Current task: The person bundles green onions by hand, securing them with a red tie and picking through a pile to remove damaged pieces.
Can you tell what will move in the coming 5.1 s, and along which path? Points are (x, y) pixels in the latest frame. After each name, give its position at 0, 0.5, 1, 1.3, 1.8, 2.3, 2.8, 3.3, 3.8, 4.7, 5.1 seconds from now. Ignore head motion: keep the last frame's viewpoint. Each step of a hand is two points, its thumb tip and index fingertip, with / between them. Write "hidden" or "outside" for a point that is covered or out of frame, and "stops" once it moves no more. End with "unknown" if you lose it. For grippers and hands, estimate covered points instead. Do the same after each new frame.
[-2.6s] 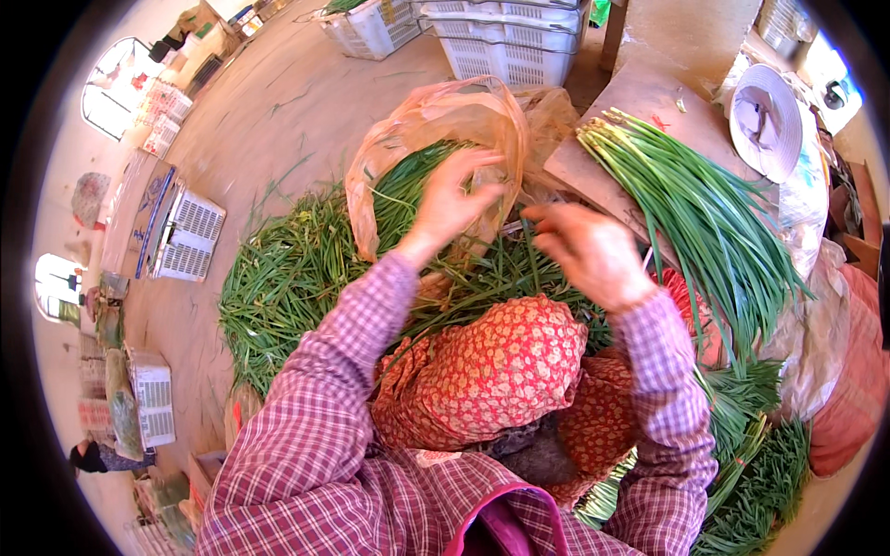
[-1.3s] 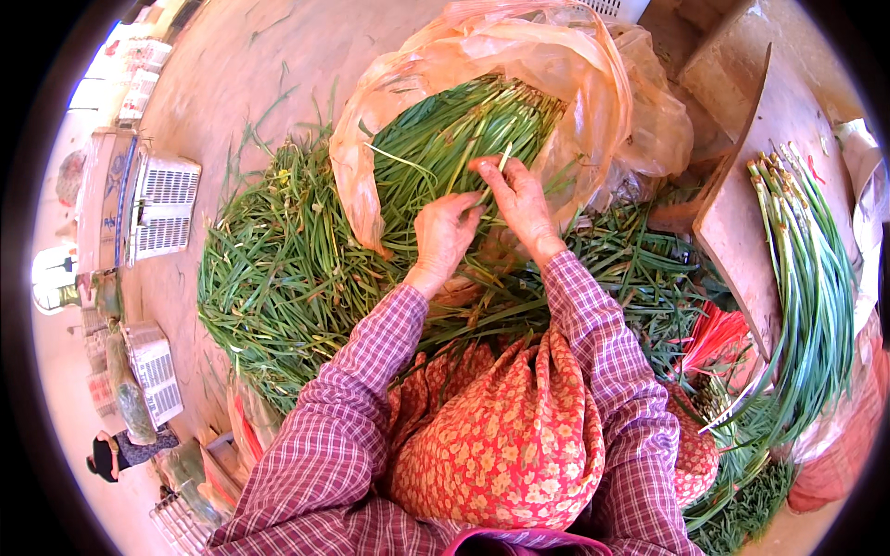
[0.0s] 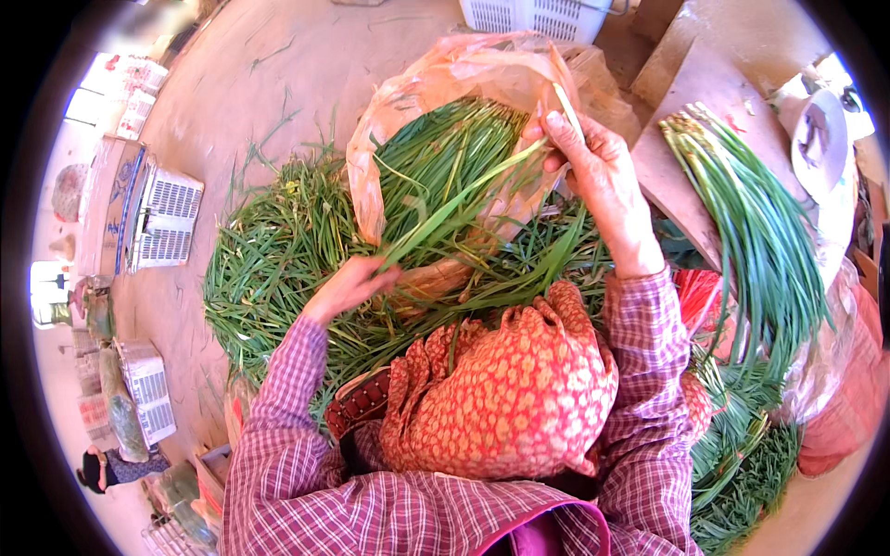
single green onion stalk: (459, 202) (404, 194) (341, 274) (284, 266) (401, 263) (321, 112) (322, 116) (249, 156) (732, 64) hidden hidden
single green onion stalk: (573, 222) (540, 248) (408, 196) (467, 164) (441, 254) (336, 97) (334, 87) (255, 154) (745, 51) hidden hidden
left hand: (396, 278)/(398, 276) (410, 223)/(423, 156) (361, 236)/(376, 221) (282, 224)/(309, 218) (410, 202)/(446, 180) (263, 84)/(322, 43) (287, 56)/(341, 33) (206, 77)/(243, 77) outside (448, 278)/(446, 251) (429, 193)/(427, 177)
right hand: (547, 119)/(527, 138) (425, 94)/(419, 109) (368, 216)/(384, 196) (436, 177)/(446, 152) (362, 160)/(387, 177) (332, 172)/(400, 64) (361, 128)/(394, 88) (553, 176)/(603, 106) (846, 193)/(842, 156) (529, 223)/(519, 198) (492, 148)/(504, 146)

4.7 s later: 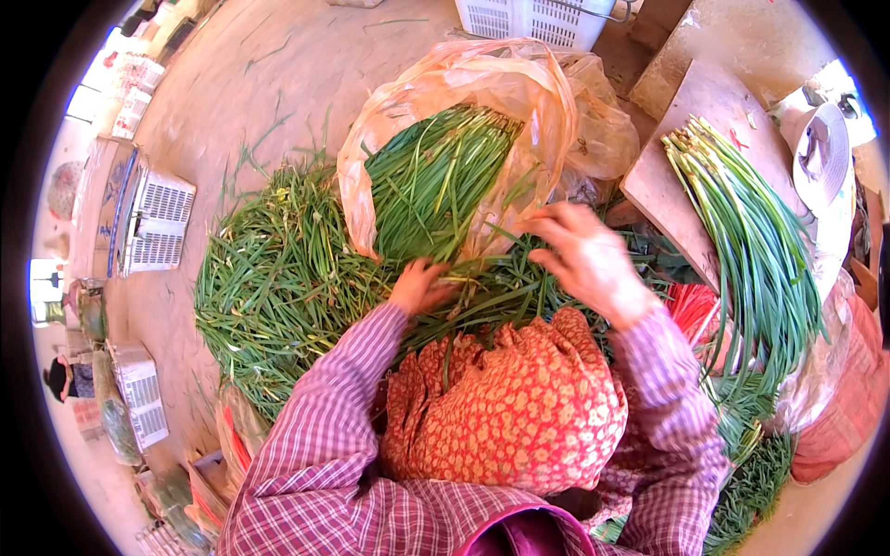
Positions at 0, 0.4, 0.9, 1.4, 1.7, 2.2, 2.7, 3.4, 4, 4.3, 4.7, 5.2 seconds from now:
large bunch of green onions: (452, 178) (452, 178) (480, 186) (479, 189) (466, 184) (462, 177) (460, 204) (467, 223) (465, 223) (470, 224) (593, 186) (617, 318)
left hand: (446, 294)/(445, 267) (432, 211)/(429, 193) (510, 166)/(484, 130) (501, 165)/(485, 136) (479, 149)/(467, 128) (476, 167)/(468, 138) (499, 225)/(483, 180) (525, 170)/(522, 156) (493, 146)/(494, 156) (501, 170)/(502, 175) (416, 206)/(417, 198) (208, 168)/(252, 128)
right hand: (539, 252)/(530, 226) (494, 165)/(505, 162) (538, 153)/(545, 158) (534, 159)/(545, 157) (533, 165)/(543, 161) (478, 160)/(517, 133) (471, 192)/(506, 159) (489, 197)/(510, 177) (491, 187)/(518, 160) (502, 180)/(524, 158) (661, 144)/(693, 92) unknown

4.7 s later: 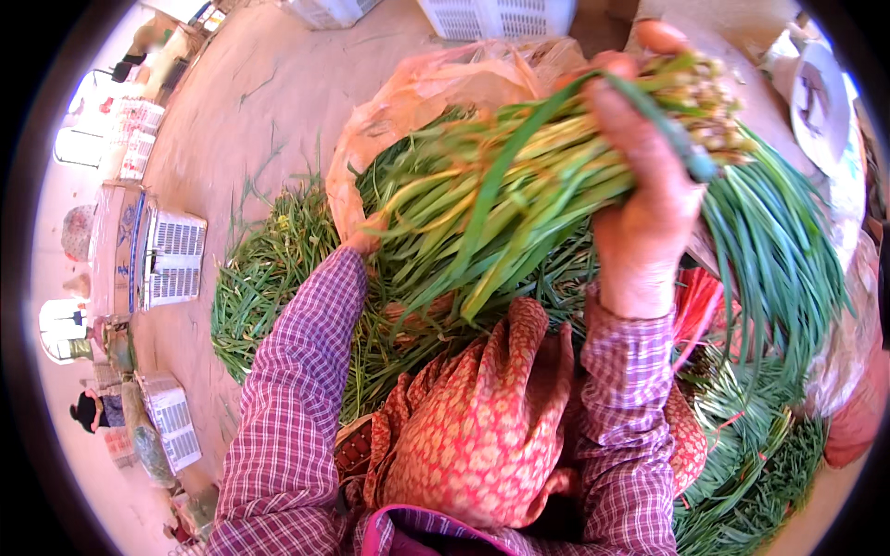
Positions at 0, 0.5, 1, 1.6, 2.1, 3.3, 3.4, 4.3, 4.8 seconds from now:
large bunch of green onions: (535, 174) (495, 403) (342, 456) (353, 356) (325, 389) (327, 325) (330, 324) (256, 332) (315, 331)
left hand: (406, 221)/(408, 212) (180, 223)/(218, 177) (284, 378)/(430, 330) (339, 414)/(375, 382) (340, 458)/(377, 429) (309, 410)/(324, 356) (310, 411)/(325, 357) (273, 414)/(305, 366) (309, 427)/(340, 392)

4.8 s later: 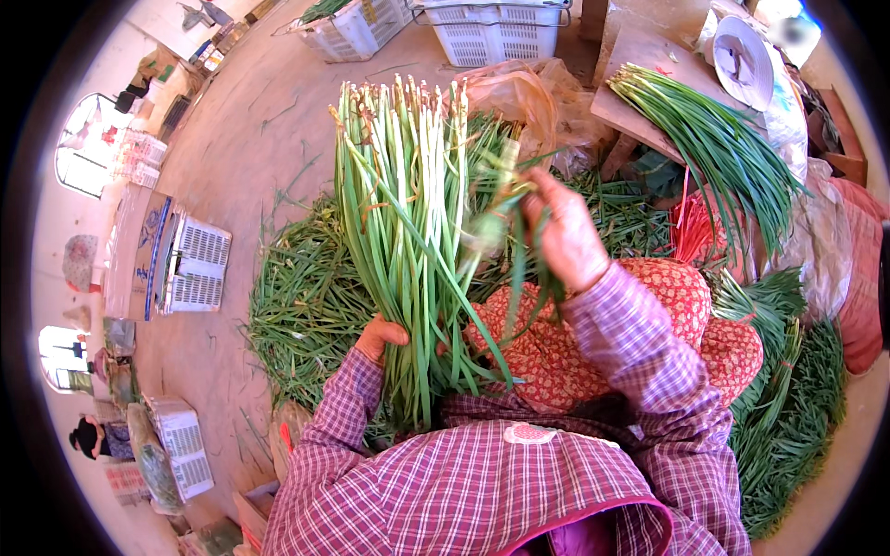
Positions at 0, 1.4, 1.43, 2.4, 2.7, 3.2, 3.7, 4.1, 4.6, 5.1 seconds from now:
large bunch of green onions: (410, 243) (414, 247) (414, 247) (428, 247) (431, 248) (428, 249) (438, 248) (439, 247) (441, 247) (428, 249)
left hand: (395, 344)/(426, 307) (389, 337)/(408, 299) (388, 337)/(407, 300) (413, 331)/(424, 291) (422, 327)/(427, 283) (420, 327)/(421, 275) (430, 327)/(426, 269) (434, 326)/(429, 268) (428, 325)/(424, 271) (414, 326)/(409, 275)
right hand: (524, 202)/(512, 193) (561, 126)/(569, 128) (581, 114)/(588, 117) (592, 125)/(601, 116) (483, 182)/(487, 166) (534, 156)/(542, 126) (503, 200)/(527, 160) (496, 203)/(508, 186) (547, 157)/(554, 151) (599, 157)/(609, 131)

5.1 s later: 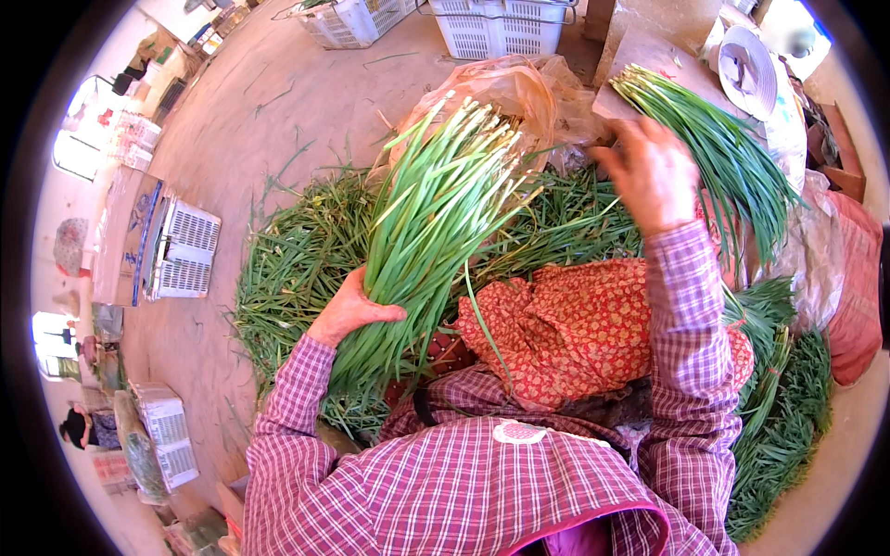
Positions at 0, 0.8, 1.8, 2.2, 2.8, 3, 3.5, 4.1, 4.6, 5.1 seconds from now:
large bunch of green onions: (424, 239) (432, 238) (429, 225) (424, 220) (393, 211) (395, 214) (396, 221) (400, 230) (375, 223) (386, 218)
left hand: (406, 317)/(404, 265) (403, 304)/(400, 253) (400, 285)/(386, 230) (391, 271)/(386, 211) (347, 254)/(364, 188) (352, 249)/(374, 187) (344, 246)/(376, 191) (351, 248)/(399, 191) (322, 249)/(355, 196) (335, 244)/(367, 185)
right hand: (604, 156)/(616, 130) (587, 157)/(594, 146) (582, 149)/(590, 151) (533, 176)/(537, 176) (520, 184)/(532, 167) (517, 182)/(527, 174) (557, 175)/(582, 169) (498, 203)/(506, 190) (645, 195)/(646, 182) (491, 213)/(505, 218)

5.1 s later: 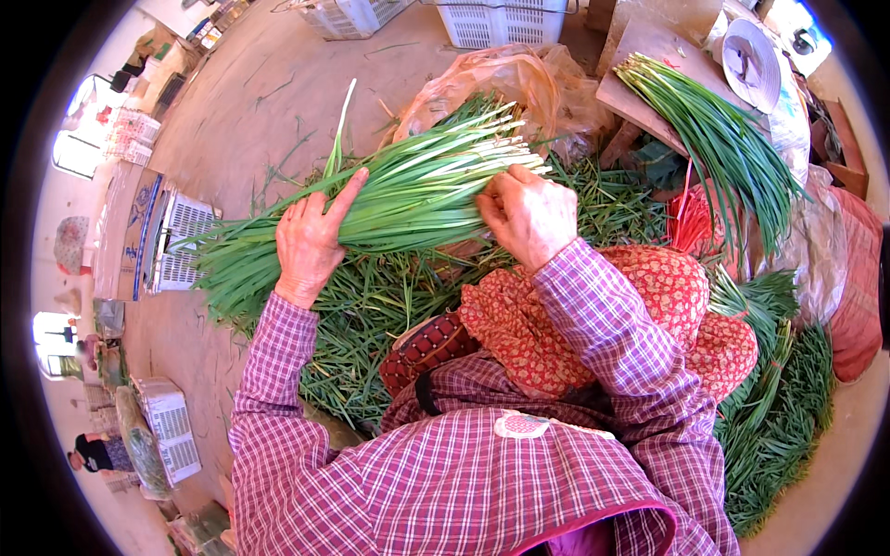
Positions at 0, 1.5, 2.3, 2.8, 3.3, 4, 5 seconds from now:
left hand: (331, 233)/(363, 172) (330, 234)/(372, 181) (331, 228)/(369, 180) (325, 232)/(359, 184) (328, 226)/(361, 173) (335, 226)/(369, 174) (324, 235)/(342, 170)
right hand: (488, 198)/(503, 203) (527, 198)/(534, 189) (498, 238)/(500, 239) (606, 211)/(608, 205) (511, 203)/(511, 196) (515, 208)/(512, 198) (515, 199)/(528, 202)

